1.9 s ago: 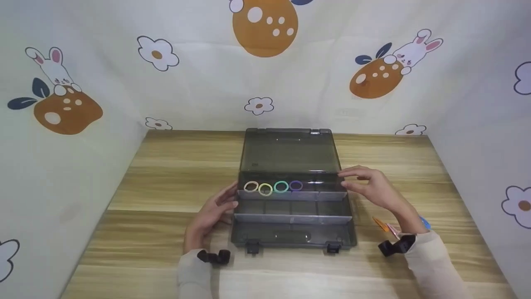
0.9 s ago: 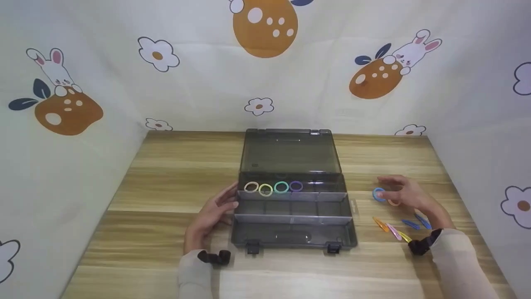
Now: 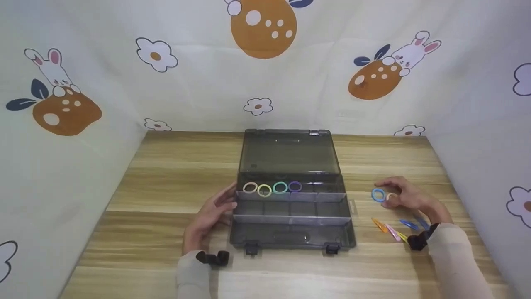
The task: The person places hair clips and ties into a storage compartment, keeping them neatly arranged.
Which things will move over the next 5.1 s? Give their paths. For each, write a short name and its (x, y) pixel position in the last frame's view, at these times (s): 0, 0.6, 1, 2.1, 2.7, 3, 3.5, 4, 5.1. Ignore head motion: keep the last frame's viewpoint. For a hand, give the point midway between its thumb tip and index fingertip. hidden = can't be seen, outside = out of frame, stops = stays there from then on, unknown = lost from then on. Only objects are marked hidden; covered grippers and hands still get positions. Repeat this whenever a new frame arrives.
blue hair tie: (378, 195) (376, 193) (377, 191) (366, 172) (343, 170) (331, 176) (319, 183) (312, 186) (314, 189)
right hand: (376, 198) (373, 197) (372, 195) (363, 176) (338, 173) (328, 181) (317, 186) (309, 190) (329, 178)

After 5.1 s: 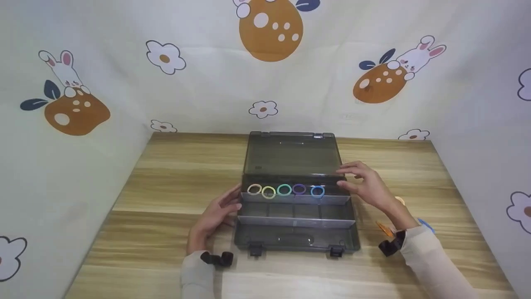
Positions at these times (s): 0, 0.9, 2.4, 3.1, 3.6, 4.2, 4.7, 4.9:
peach hair tie: (400, 202) (400, 202) (398, 201) (384, 188) (367, 181) (346, 182) (337, 183) (335, 185)
right hand: (334, 180) (376, 186) (392, 206) (379, 192) (361, 185) (341, 187) (332, 188) (331, 190)

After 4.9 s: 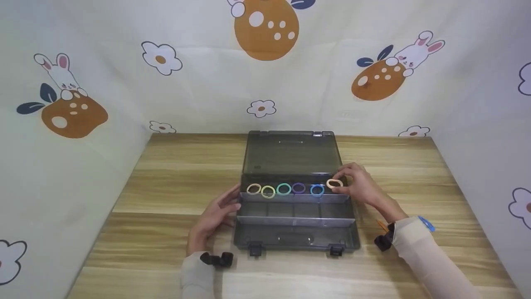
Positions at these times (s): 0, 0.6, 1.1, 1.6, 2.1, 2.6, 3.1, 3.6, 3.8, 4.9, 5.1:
orange hair clip: (382, 225) (382, 225) (382, 225) (382, 225) (382, 225) (383, 224) (381, 223) (360, 198) (353, 188) (271, 186) (264, 188)
right hand: (330, 188) (330, 187) (349, 186) (366, 206) (375, 223) (380, 228) (378, 227) (360, 202) (352, 192) (271, 189) (263, 192)

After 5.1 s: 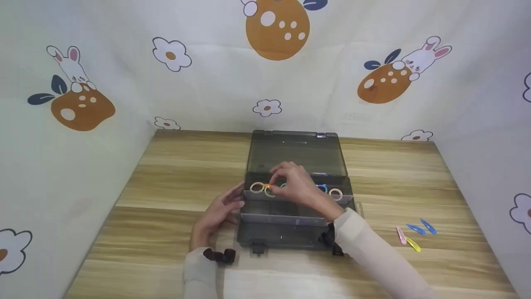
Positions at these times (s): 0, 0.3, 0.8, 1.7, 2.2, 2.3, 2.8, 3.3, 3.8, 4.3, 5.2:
orange hair clip: (269, 186) (258, 194) (253, 197) (250, 202) (258, 207) stops
right hand: (268, 190) (258, 197) (252, 201) (251, 205) (251, 203) (252, 202) (271, 197) (304, 198) (348, 204) (402, 208) (424, 227)

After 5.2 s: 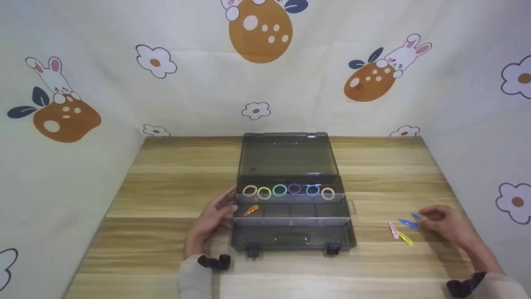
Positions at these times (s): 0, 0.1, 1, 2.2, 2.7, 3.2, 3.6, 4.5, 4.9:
blue hair clip: (417, 218) (417, 217) (410, 214) (360, 200) (321, 200) (295, 197) (275, 201) (264, 209) (265, 209)
right hand: (416, 220) (417, 222) (411, 221) (360, 206) (322, 206) (295, 202) (276, 206) (265, 211) (263, 209)

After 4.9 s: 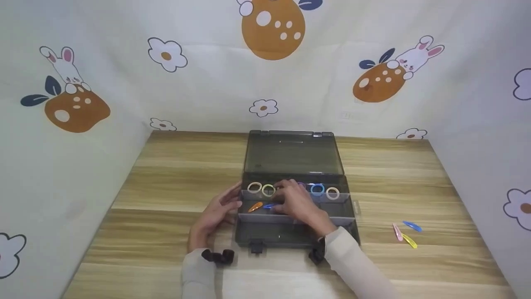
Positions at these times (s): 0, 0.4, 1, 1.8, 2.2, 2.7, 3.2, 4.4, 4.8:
blue hair clip: (412, 226) (412, 226) (412, 226) (412, 226) (412, 225) (411, 224) (409, 223) (397, 208) (373, 199)
right hand: (268, 207) (285, 196) (340, 195) (393, 209) (403, 220) (408, 225) (406, 227) (396, 213) (369, 203)

